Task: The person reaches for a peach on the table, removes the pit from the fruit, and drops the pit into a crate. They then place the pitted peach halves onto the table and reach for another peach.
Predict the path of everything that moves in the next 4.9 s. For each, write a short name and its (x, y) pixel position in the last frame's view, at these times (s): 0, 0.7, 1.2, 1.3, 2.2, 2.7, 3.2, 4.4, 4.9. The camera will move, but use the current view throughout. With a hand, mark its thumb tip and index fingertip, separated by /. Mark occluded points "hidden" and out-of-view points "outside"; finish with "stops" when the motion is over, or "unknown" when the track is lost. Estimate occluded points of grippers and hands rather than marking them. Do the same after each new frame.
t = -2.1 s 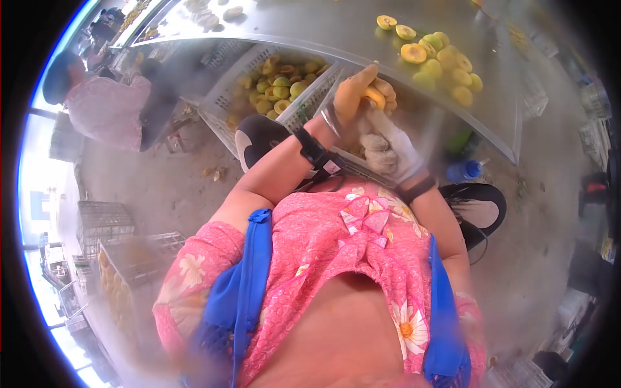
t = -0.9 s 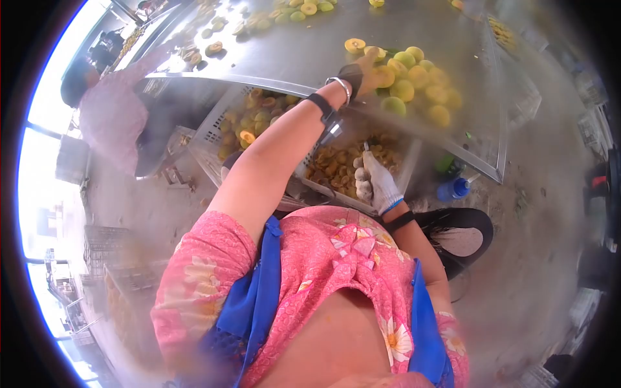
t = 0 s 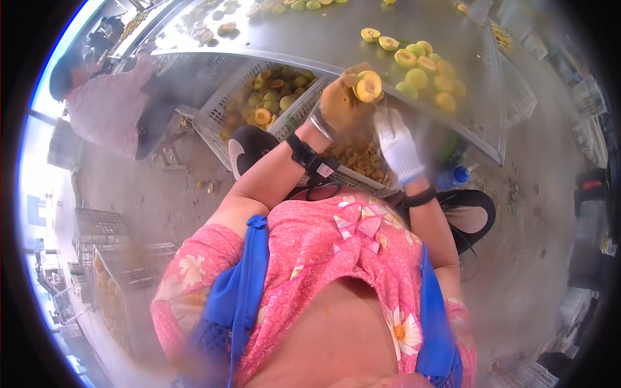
metal pitting tool: (380, 104) (373, 105) (369, 117) (367, 119) (368, 116) (376, 134) (349, 150) (349, 104) (344, 115)
yellow peach half: (368, 86) (370, 100) (372, 106) (369, 107) (344, 96) (333, 92) hidden hidden hidden
yellow peach half: (405, 58) (405, 58) (405, 58) (405, 58) (405, 58) (405, 58) (405, 58) (339, 95) (310, 107)
left hand: (372, 93)/(372, 72) (356, 78)/(375, 85) (359, 77)/(381, 96) (361, 76)/(383, 99) (331, 71)/(352, 80) (307, 68)/(327, 74) (367, 67)/(351, 49) (332, 79)/(351, 74) (307, 91)/(324, 90)
right hand: (379, 119)/(379, 115) (370, 119)/(371, 113) (367, 128)/(365, 124) (366, 132)/(362, 128) (374, 126)/(360, 136) (364, 143)/(372, 141) (344, 156)/(350, 155) (351, 125)/(356, 113) (339, 133)/(340, 115)

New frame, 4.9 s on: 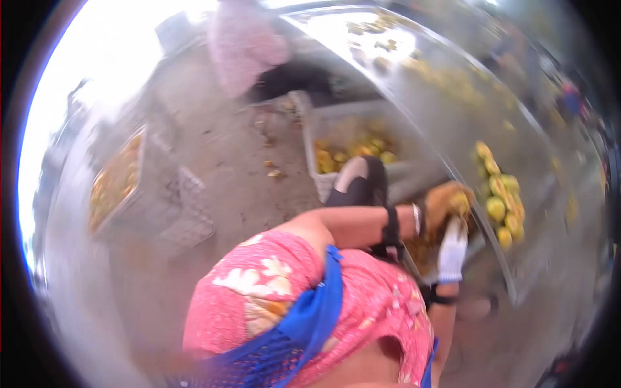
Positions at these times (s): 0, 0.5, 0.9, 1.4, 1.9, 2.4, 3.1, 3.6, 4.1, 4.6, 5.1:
metal pitting tool: (459, 217) hidden hidden hidden (447, 214) (469, 224) (477, 221) (472, 214) (463, 209) (451, 207) (450, 217)
yellow peach half: (459, 203) (415, 179) (425, 190) (436, 203) (454, 200) hidden hidden hidden hidden hidden hidden
yellow peach half: (482, 151) (482, 151) (482, 151) (482, 151) (482, 151) (482, 151) (486, 166) (459, 187) (457, 196) (451, 195) (450, 204)
left hand: (459, 188)/(468, 195) (423, 154)/(430, 175) (435, 166)/(434, 194) (445, 184)/(439, 205) (447, 167)/(457, 185) (466, 140)/(461, 131) (491, 172)/(493, 164) (468, 175)/(478, 185) (466, 193)/(476, 196) (463, 173)/(470, 190) (474, 179)/(466, 212)
right hand: (448, 228)/(455, 215) (419, 203)/(419, 197) (422, 206)/(408, 209) (420, 216)/(407, 226) (453, 219)/(441, 226) (469, 228)/(457, 228) (476, 227)/(464, 230) (467, 226)/(462, 224) (458, 219)/(458, 214) (446, 215)/(443, 208) (449, 222)/(439, 228)

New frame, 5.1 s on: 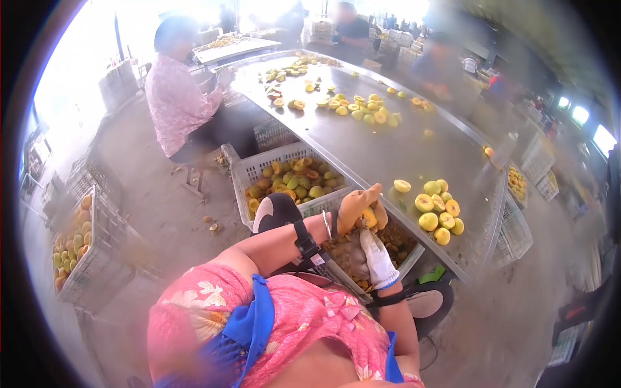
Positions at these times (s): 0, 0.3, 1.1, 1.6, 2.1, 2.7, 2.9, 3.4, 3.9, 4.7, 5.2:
metal pitting tool: (365, 227) (366, 229) (377, 229) (392, 228) (399, 229) (386, 220) (384, 219) (382, 221) (377, 230) (384, 243) (385, 233)
yellow peach half: (368, 217) (373, 220) (347, 184) hidden hidden hidden hidden hidden hidden hidden hidden
yellow peach half: (402, 185) (402, 185) (402, 185) (405, 188) (407, 186) (386, 214) (385, 216) (389, 219) (386, 224) (335, 171) hidden
left hand: (378, 187)/(380, 218) (382, 191)/(384, 221) (349, 162)/(357, 174) (409, 191)/(399, 185) (406, 183)/(411, 179) (385, 204)/(392, 201) (386, 204)/(394, 205) (387, 194)/(396, 209) (396, 196)/(389, 221) (338, 153)/(342, 154) (433, 208)/(426, 196)
right hand: (365, 231)/(357, 239) (368, 234)/(359, 244) (384, 235)/(370, 242) (395, 234)/(382, 239) (400, 234)/(387, 237) (385, 226)/(384, 222) (380, 230)/(380, 223) (380, 229)/(376, 226) (376, 234)/(366, 235) (383, 238)/(370, 244) (385, 237)/(374, 244)

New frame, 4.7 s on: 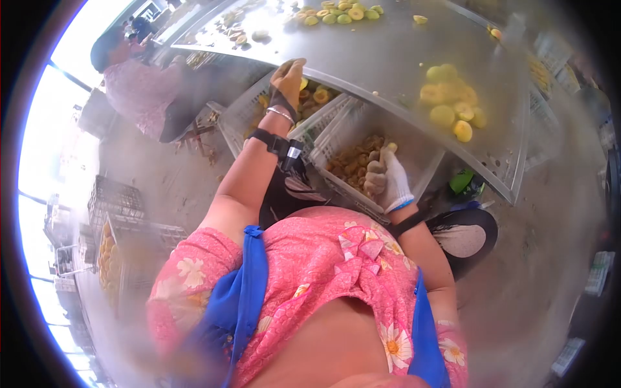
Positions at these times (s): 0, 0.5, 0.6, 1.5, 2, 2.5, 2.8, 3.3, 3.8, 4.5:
metal pitting tool: (390, 150) (389, 137) (388, 139) (377, 121) (370, 120) (362, 125) (358, 131) (357, 134) (353, 139) (351, 148)
yellow peach half: (432, 94) (435, 95) (434, 96) (367, 107) (364, 114) (361, 116) (361, 119) (357, 124) (360, 130) (358, 139)
left hand: (303, 62)/(310, 62) (443, 97)/(431, 85) (440, 99)/(434, 89) (370, 114)/(369, 88) (372, 120)/(371, 99) (350, 90)/(372, 102) (356, 85)/(374, 112) (353, 92)/(373, 110) (364, 97)/(373, 126) (370, 112)/(368, 141)
right hand: (388, 144)/(374, 156) (390, 143)/(379, 154) (391, 144)/(380, 155) (378, 133)/(378, 130) (365, 131)/(372, 125) (357, 134)/(360, 131) (360, 138)/(353, 148) (366, 140)/(357, 154) (360, 145)/(355, 160) (355, 150)/(349, 166)

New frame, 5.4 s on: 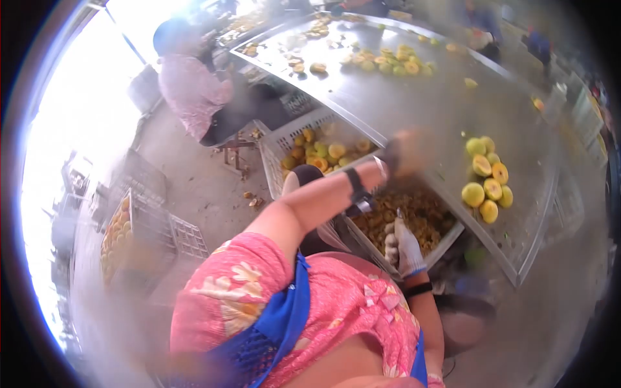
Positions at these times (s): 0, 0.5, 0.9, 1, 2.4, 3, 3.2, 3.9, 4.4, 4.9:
metal pitting tool: (399, 214) (394, 223) (390, 229) (397, 211) (396, 192) (390, 194) (387, 196) (371, 210) (389, 192) (383, 205)
yellow peach half: (473, 194) (474, 192) (412, 158) (396, 157) (390, 185) (388, 189) (385, 190) (369, 204) (392, 184) (390, 196)
left hand: (428, 151)/(430, 135) (477, 203)/(481, 184) (404, 144)/(417, 142) (396, 148)/(407, 147) (390, 163)/(402, 176) (391, 169)/(403, 186) (386, 168)/(403, 187) (396, 193)/(380, 210) (383, 156)/(407, 172) (398, 168)/(405, 199)
right hand: (401, 219)/(391, 231) (401, 225)/(397, 234) (383, 243)/(389, 234) (395, 220)/(393, 225) (383, 208)/(396, 205) (383, 207)/(393, 204) (381, 209)/(392, 207) (367, 221)/(378, 219) (384, 205)/(377, 208) (383, 214)/(375, 216)

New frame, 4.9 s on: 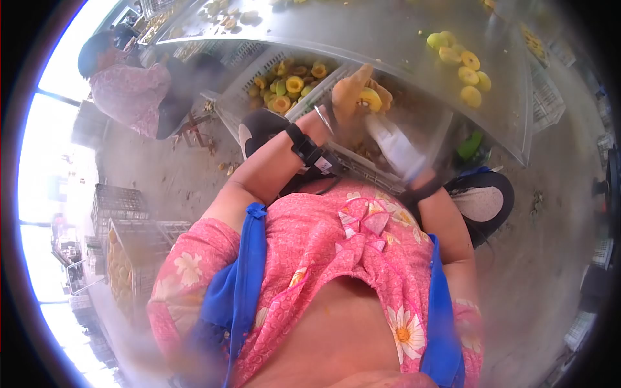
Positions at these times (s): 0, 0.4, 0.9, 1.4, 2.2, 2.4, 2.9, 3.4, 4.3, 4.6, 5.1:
metal pitting tool: (366, 110) (368, 116) (362, 109) (367, 130) (378, 119) (381, 115) (390, 106) (387, 94) (376, 105) (375, 105) (360, 138)
yellow peach half: (471, 97) (471, 97) (471, 97) (471, 97) (453, 93) (429, 59) (372, 78) (371, 84) (380, 94) (378, 96) hidden
left hand: (370, 67)/(387, 98) (377, 77)/(386, 105) (356, 72)/(379, 90) (292, 38)/(288, 31) (454, 96)/(452, 85) (431, 59)/(435, 54) (367, 67)/(381, 66) (371, 72)/(380, 68) (375, 65)/(392, 93) (377, 64)/(392, 94) (259, 35)/(264, 34)
right hand: (370, 118)/(361, 125) (369, 131)/(364, 135) (370, 117)/(366, 135) (367, 133)/(366, 146) (361, 158)/(369, 158) (364, 163)/(373, 164) (394, 113)/(381, 124) (382, 108)/(387, 104) (379, 119)/(371, 121) (382, 109)/(374, 127) (358, 145)/(364, 154)

